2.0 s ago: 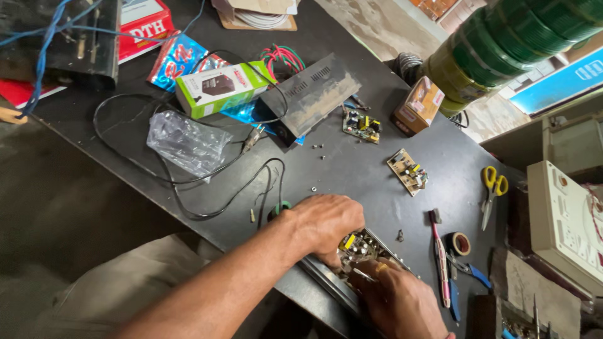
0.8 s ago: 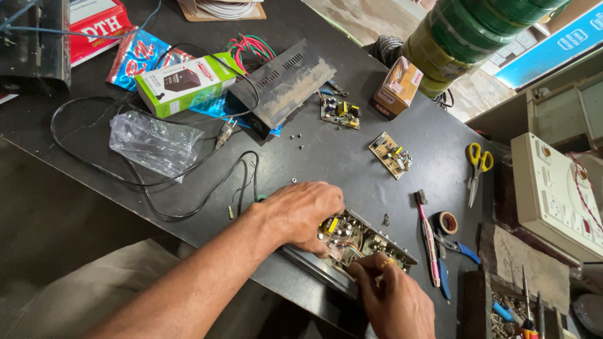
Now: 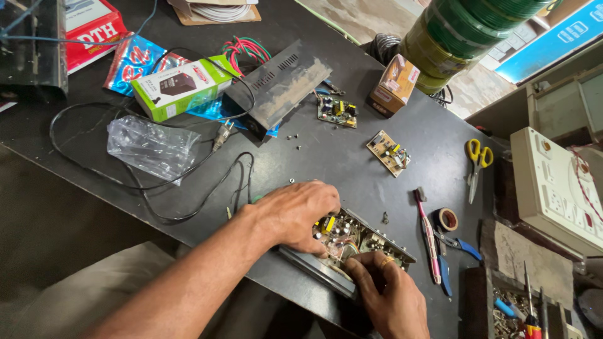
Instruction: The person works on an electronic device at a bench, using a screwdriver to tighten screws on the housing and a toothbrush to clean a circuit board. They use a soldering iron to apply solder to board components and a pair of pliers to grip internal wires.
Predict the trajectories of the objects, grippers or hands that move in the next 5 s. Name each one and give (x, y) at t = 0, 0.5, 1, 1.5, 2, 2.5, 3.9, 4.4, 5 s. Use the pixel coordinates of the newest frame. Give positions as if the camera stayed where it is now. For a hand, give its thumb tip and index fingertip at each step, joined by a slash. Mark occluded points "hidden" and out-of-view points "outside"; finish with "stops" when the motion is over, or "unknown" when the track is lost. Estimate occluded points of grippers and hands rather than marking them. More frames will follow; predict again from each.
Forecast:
small red-handled screwdriver: hidden hidden (375, 241) (379, 253) (376, 246) (378, 252) (385, 257) (388, 257) (379, 252)
right hand: (349, 263)/(356, 265) (349, 267)/(357, 262) (383, 265)/(377, 243) (368, 259)/(363, 235) (366, 258)/(364, 236) (368, 259)/(366, 240) (372, 253)/(371, 241) (370, 253)/(372, 245) (370, 259)/(368, 237)

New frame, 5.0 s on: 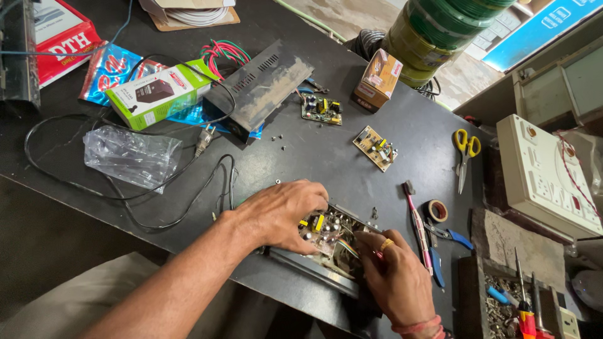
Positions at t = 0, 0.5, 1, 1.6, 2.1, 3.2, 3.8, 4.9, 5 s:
right hand: (361, 254)/(358, 232) (368, 253)/(366, 236) (361, 244)/(364, 238) (359, 241)/(362, 236) (358, 241)/(362, 235) (369, 250)/(370, 240) (372, 248)/(371, 244) (375, 243)/(373, 239) (377, 247)/(376, 242)

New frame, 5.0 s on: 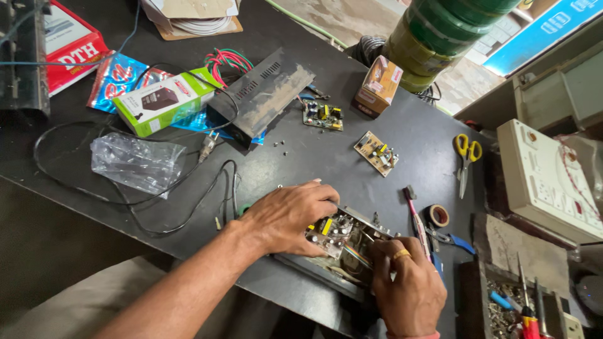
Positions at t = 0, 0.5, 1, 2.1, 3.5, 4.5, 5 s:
open metal set-top box with circuit boards: (338, 250) (335, 254) (336, 257) (355, 247) (353, 249) (353, 218) (349, 218)
small red-handled screwdriver: (374, 242) (376, 249) (389, 253) (380, 240) (383, 239) (395, 253) (395, 284)
left hand: (323, 251)/(326, 216) (319, 255)/(331, 217) (321, 263)/(323, 226) (340, 250)/(334, 223) (327, 263)/(358, 227) (342, 261)/(328, 205) (329, 261)/(321, 204)
right hand: (379, 252)/(377, 247) (365, 248)/(374, 248) (375, 256)/(397, 267) (369, 251)/(375, 239) (363, 251)/(376, 233) (371, 246)/(396, 231) (370, 269)/(388, 292)

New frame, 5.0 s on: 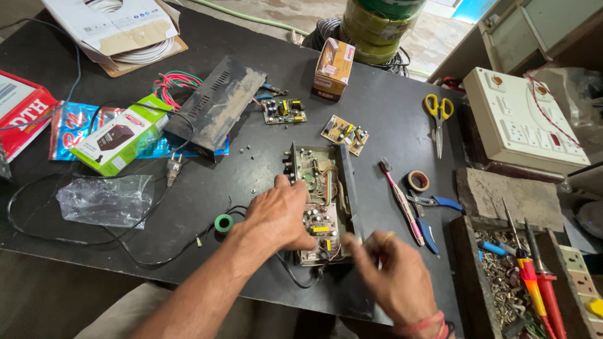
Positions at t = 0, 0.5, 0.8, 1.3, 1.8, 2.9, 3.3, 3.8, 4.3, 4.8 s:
open metal set-top box with circuit boards: (322, 203) (323, 201) (325, 202) (320, 202) (320, 199) (303, 203) (304, 200) stops
small red-handled screwdriver: (377, 256) (361, 277) (395, 265) (362, 243) (356, 230) (362, 263) (365, 274) (345, 272) (342, 268) (340, 265)
left hand: (310, 249)/(294, 196) (312, 245)/(298, 195) (313, 246)/(299, 195) (313, 247)/(293, 194) (320, 258)/(297, 192) (326, 253)/(309, 206) (328, 249)/(308, 204) (328, 245)/(301, 203) stops
right hand: (350, 247)/(374, 265) (332, 262)/(334, 263) (369, 257)/(373, 267) (348, 256)/(353, 230) (337, 242)/(342, 228) (361, 228)/(360, 217) (363, 287)/(358, 258) (362, 298)/(341, 268) (354, 290)/(341, 269) (353, 291)/(336, 261)

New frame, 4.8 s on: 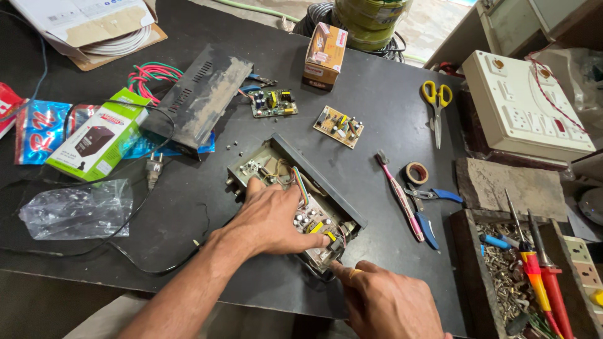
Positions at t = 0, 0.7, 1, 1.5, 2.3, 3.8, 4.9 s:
small red-handled screwdriver: (336, 268) (351, 262) (340, 254) (334, 253) (354, 270) (344, 266) (341, 267)
right hand: (350, 295)/(333, 264) (376, 288)/(356, 257) (367, 273)/(337, 250) (354, 258)/(328, 250) (376, 299)/(353, 265) (368, 299)/(344, 263) (366, 301)/(342, 270)

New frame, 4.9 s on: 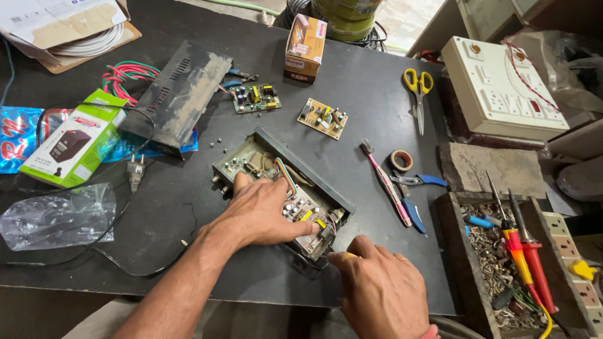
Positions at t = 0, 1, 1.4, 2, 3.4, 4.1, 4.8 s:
small red-handled screwdriver: (331, 256) (333, 255) (331, 254) (331, 257) (331, 253) (371, 255) (354, 249)
left hand: (312, 233)/(281, 196) (313, 232)/(282, 196) (312, 233)/(281, 199) (313, 231)/(282, 197) (315, 228)/(283, 193) (315, 225)/(283, 193) (330, 235)/(281, 194)
right hand: (357, 287)/(332, 259) (359, 282)/(334, 255) (354, 281)/(332, 252) (350, 283)/(328, 254) (340, 265)/(339, 263) (363, 264)/(357, 246) (351, 261)/(347, 237)

